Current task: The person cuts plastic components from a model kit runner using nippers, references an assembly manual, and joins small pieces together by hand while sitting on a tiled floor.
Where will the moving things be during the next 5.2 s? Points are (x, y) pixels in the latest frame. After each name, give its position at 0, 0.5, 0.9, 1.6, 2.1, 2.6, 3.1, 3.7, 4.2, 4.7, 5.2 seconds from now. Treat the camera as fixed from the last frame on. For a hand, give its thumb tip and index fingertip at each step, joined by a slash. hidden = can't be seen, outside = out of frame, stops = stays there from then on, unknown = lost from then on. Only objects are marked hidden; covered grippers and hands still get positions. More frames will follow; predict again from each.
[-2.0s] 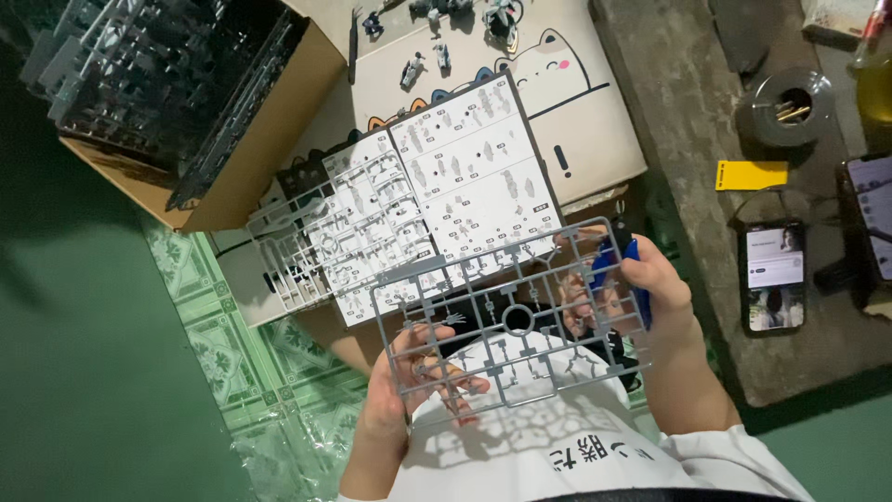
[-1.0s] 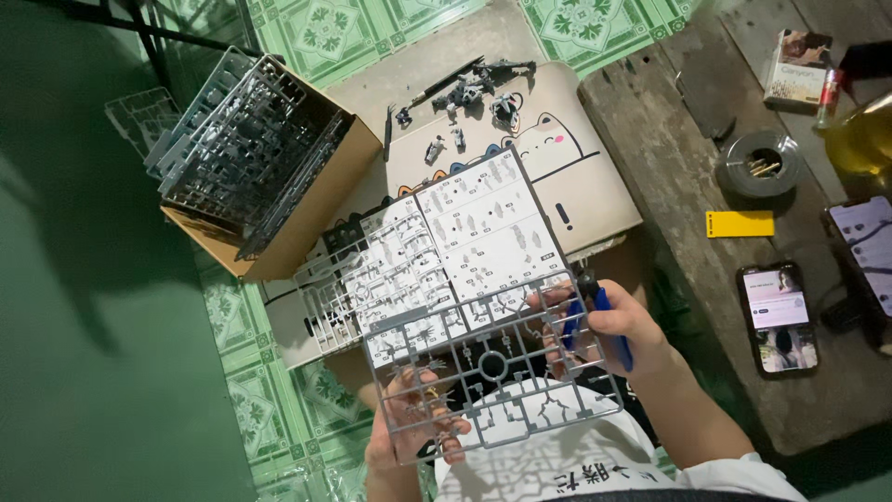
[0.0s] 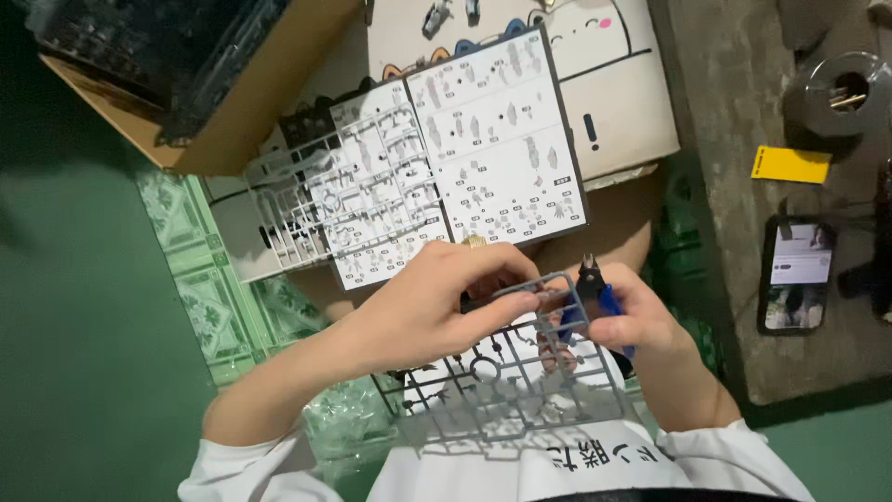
dark gray plastic runner: (485, 365) (485, 375) (488, 373) (476, 373) (474, 372) (478, 371) (530, 342) (549, 353) (492, 322) (508, 326) (527, 320)
blue-handled nippers: (595, 297) (581, 288) (567, 293) (559, 295) (558, 294) (552, 289) (538, 284) (536, 289) (530, 308) (552, 316) (533, 295)
left hand: (530, 302)/(541, 295) (507, 293)/(509, 301) (504, 295)/(505, 303) (497, 297)/(496, 310) (496, 295)/(496, 306) (496, 290)/(500, 299) (483, 269)/(504, 245) (477, 270)/(496, 260) (415, 286)/(423, 275) (423, 316)/(423, 309) (436, 313)/(439, 305)
right hand: (584, 345)/(546, 290) (550, 277)/(538, 240) (537, 277)/(529, 236) (528, 285)/(520, 243) (536, 273)/(515, 246) (512, 290)/(510, 245) (520, 275)/(509, 255) (528, 296)/(513, 281) (564, 298)/(502, 292) (558, 340)/(522, 281) (568, 316)/(524, 277)

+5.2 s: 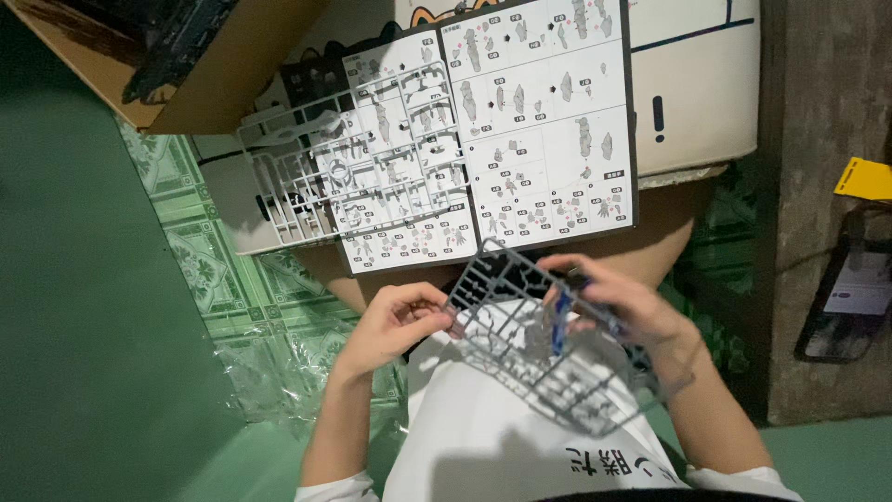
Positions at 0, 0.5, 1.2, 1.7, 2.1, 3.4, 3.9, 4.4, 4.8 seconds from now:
dark gray plastic runner: (555, 339) (551, 325) (655, 352) (665, 372) (653, 326) (689, 354) (691, 380) (691, 392) (696, 374)
blue-handled nippers: (563, 310) (530, 365) (577, 319) (560, 326) (520, 304) (566, 320) (579, 328) (591, 329) (607, 329)
left hand: (454, 322)/(458, 313) (446, 309)/(451, 303) (503, 322)/(510, 315) (514, 337)/(522, 332) (489, 291)/(495, 287) (528, 339)/(535, 324) (523, 352)/(530, 343) (526, 362)/(533, 356) (540, 366)/(541, 359)
right hand: (601, 340)/(554, 286) (604, 310)/(564, 272) (615, 322)/(574, 290) (615, 318)/(574, 285) (636, 310)/(599, 272) (606, 314)/(564, 283) (605, 304)/(580, 298) (608, 306)/(602, 315) (606, 294)/(607, 309)

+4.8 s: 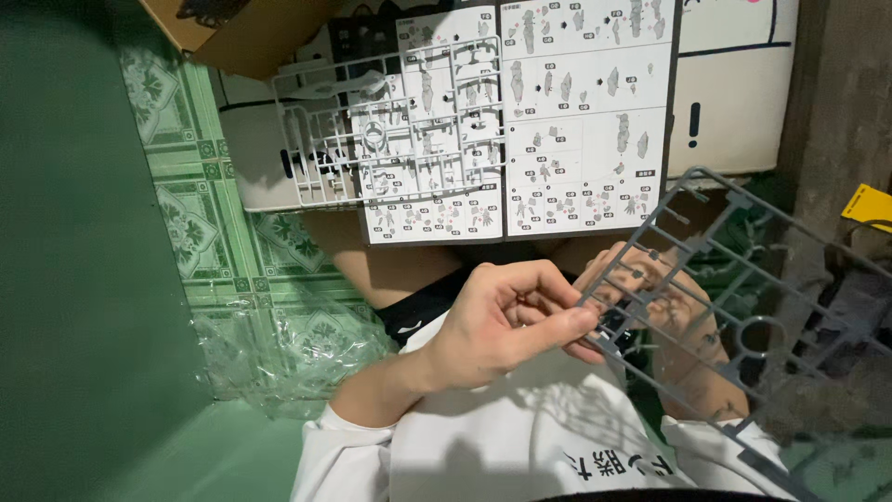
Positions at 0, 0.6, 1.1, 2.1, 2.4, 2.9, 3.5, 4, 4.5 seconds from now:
dark gray plastic runner: (753, 336) (748, 305) (741, 310) (740, 319) (683, 177) (668, 93) (683, 84) (712, 92) (692, 105)
blue-handled nippers: (616, 321) (620, 305) (618, 306) (605, 283) (767, 227) (773, 123) (781, 126) (819, 133) (811, 172)
tiny gray model part: hidden hidden hidden hidden hidden hidden hidden (574, 205) (569, 301)
left hand: (587, 326)/(586, 321) (591, 321)/(581, 322) (589, 311)/(570, 316) (570, 288)/(579, 284) (552, 209)/(552, 207) (557, 109)/(559, 119) (572, 98)/(574, 99) (563, 200)/(569, 189) (567, 299)/(566, 291)
right hand: (621, 285)/(616, 303) (637, 296)/(610, 311) (628, 283)/(621, 294) (736, 255)/(662, 234) (863, 241)/(776, 162) (751, 136)/(730, 114) (760, 134)/(734, 110) (795, 133)/(773, 115) (774, 150)/(814, 170)

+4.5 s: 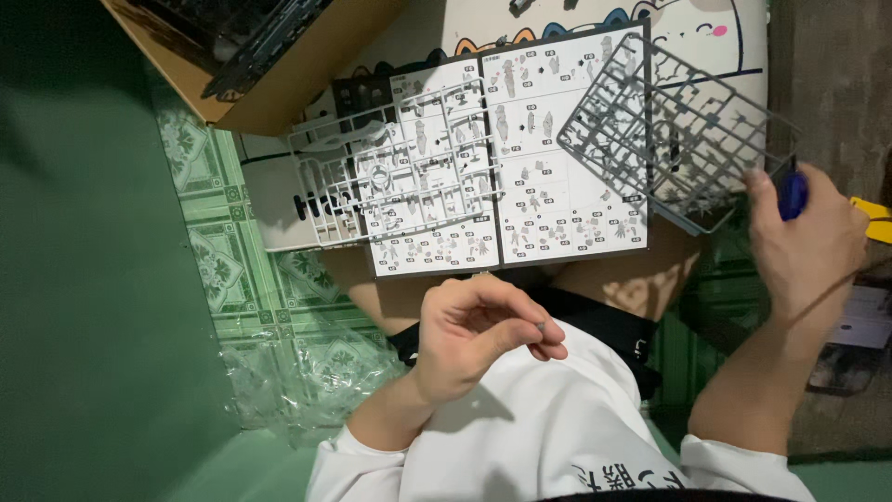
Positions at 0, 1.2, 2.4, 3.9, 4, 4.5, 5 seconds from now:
blue-handled nippers: (792, 191) (648, 390) (670, 400) (636, 349) (637, 352) (643, 368) (702, 264)
tiny gray model part: (539, 329) (565, 365) (582, 388) (578, 379) (578, 379) (572, 372) (480, 232)
left hand: (537, 328)/(537, 320) (560, 374)/(554, 356) (578, 389)/(574, 377) (573, 382)/(568, 365) (572, 382)/(567, 367) (566, 372)/(561, 364) (490, 227)/(489, 226)
right hand: (752, 172)/(796, 189) (577, 376)/(577, 360) (610, 396)/(592, 381) (587, 376)/(577, 362) (584, 378)/(575, 362) (585, 379)/(578, 358) (650, 256)/(651, 236)

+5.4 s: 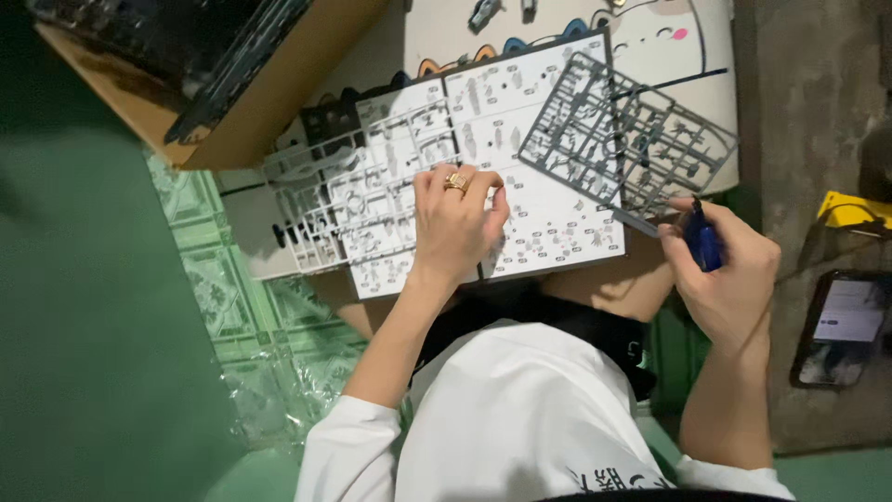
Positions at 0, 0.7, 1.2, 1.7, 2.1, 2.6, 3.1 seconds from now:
dark gray plastic runner: (627, 142) (627, 142) (627, 142) (627, 142) (618, 136) (653, 144) (656, 153)
blue-handled nippers: (701, 240) (736, 214) (722, 213) (732, 207) (718, 212) (754, 227) (784, 239)
left hand: (495, 185)/(495, 186) (497, 183)/(493, 184) (453, 210)/(455, 209) (447, 245)/(448, 243) (444, 256)/(445, 255) (453, 252)/(452, 249) (449, 247)/(450, 237)
right hand: (670, 225)/(673, 201) (700, 205)/(716, 197) (690, 208)/(704, 230) (693, 199)/(697, 212) (678, 204)/(686, 210) (724, 213)/(723, 210) (747, 232)/(758, 226)

